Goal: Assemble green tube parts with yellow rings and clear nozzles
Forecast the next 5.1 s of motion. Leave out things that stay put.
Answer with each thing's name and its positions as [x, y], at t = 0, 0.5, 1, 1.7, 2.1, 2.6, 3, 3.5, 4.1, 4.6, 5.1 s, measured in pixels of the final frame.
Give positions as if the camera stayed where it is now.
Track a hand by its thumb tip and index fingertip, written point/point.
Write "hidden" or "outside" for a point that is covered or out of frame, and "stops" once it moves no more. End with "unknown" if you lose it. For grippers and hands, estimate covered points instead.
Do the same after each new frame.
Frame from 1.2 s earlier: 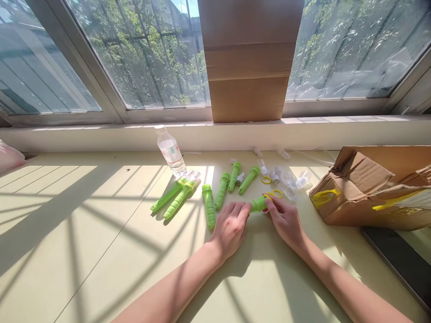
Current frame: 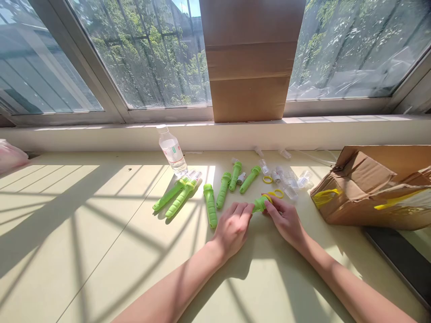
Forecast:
green ribbed tube: [257, 206] [257, 205] [256, 206] [258, 206] [257, 207] [255, 208] [253, 209] [251, 211] [248, 210] [253, 211] [254, 212]
left hand: [245, 218]/[256, 206] [244, 220]/[254, 205] [241, 221]/[255, 205] [238, 227]/[253, 205] [246, 223]/[254, 206] [249, 217]/[252, 209] [251, 215]/[256, 210] [253, 210]/[256, 214] [259, 214]/[254, 212] [257, 217]/[256, 216] [257, 217]/[257, 224]
right hand: [266, 201]/[258, 201] [260, 205]/[259, 195] [259, 208]/[268, 203] [260, 211]/[269, 206] [259, 210]/[268, 207] [258, 212]/[269, 207] [258, 210]/[269, 208] [257, 210]/[267, 207] [262, 207]/[265, 205] [269, 204]/[269, 203] [269, 208]/[264, 200]

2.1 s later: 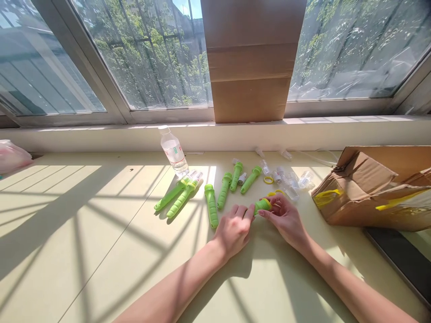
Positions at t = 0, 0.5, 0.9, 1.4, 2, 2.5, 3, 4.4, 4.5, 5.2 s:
green ribbed tube: [258, 207] [256, 209] [254, 209] [252, 212] [249, 210] [254, 212] [255, 213] [254, 211] [254, 211] [256, 214]
yellow ring: [269, 203] [267, 202] [266, 202] [264, 200] [261, 199] [266, 203] stops
left hand: [246, 223]/[254, 206] [249, 217]/[253, 210] [252, 215]/[257, 210] [254, 210]/[256, 215] [260, 214]/[255, 212] [258, 217]/[257, 217] [258, 217]/[258, 224] [254, 215]/[254, 222] [254, 214]/[254, 223] [257, 210]/[251, 228]
right hand: [260, 210]/[269, 207] [258, 212]/[270, 207] [259, 210]/[269, 208] [258, 211]/[268, 207] [263, 207]/[265, 205] [269, 205]/[270, 204] [270, 208]/[265, 201] [270, 207]/[262, 200] stops

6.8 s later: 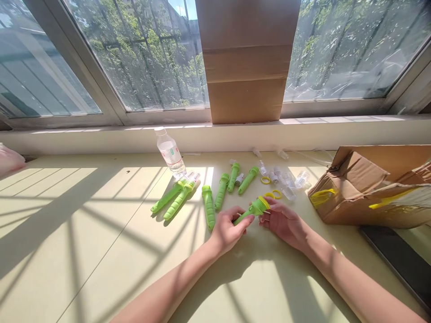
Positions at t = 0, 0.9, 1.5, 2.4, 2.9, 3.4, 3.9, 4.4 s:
left hand: [253, 215]/[248, 223] [253, 216]/[250, 214] [253, 215]/[246, 231] [252, 216]/[249, 214] [252, 215]/[245, 232] [257, 220]/[248, 220] [253, 217]/[251, 217] [253, 216]/[247, 232]

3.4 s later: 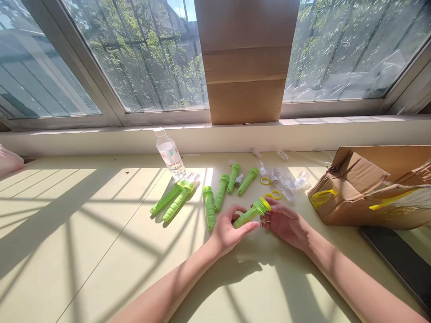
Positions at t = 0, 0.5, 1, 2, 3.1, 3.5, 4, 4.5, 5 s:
left hand: [257, 221]/[248, 221] [253, 218]/[251, 217] [253, 217]/[247, 233] [255, 216]/[250, 232] [258, 222]/[249, 225] [254, 218]/[253, 225] [255, 216]/[249, 231] [255, 220]/[251, 221] [253, 219]/[255, 222]

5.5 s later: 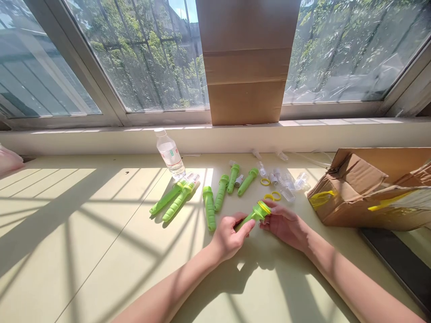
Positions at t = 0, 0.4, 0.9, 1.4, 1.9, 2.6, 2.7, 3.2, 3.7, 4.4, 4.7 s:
left hand: [254, 220]/[246, 236] [255, 217]/[247, 235] [262, 228]/[248, 225] [254, 219]/[249, 230] [256, 227]/[247, 228] [253, 222]/[249, 225] [254, 222]/[248, 228] [256, 219]/[250, 234] [252, 218]/[249, 216] [253, 220]/[242, 238] [255, 218]/[247, 236]

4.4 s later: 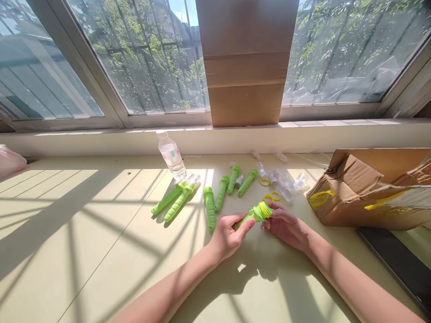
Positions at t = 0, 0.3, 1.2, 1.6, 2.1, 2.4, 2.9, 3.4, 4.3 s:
left hand: [253, 221]/[242, 238] [255, 218]/[247, 236] [257, 220]/[250, 238] [256, 218]/[256, 237] [260, 224]/[249, 221] [252, 218]/[249, 227] [253, 215]/[247, 236] [263, 226]/[251, 225] [256, 216]/[248, 233]

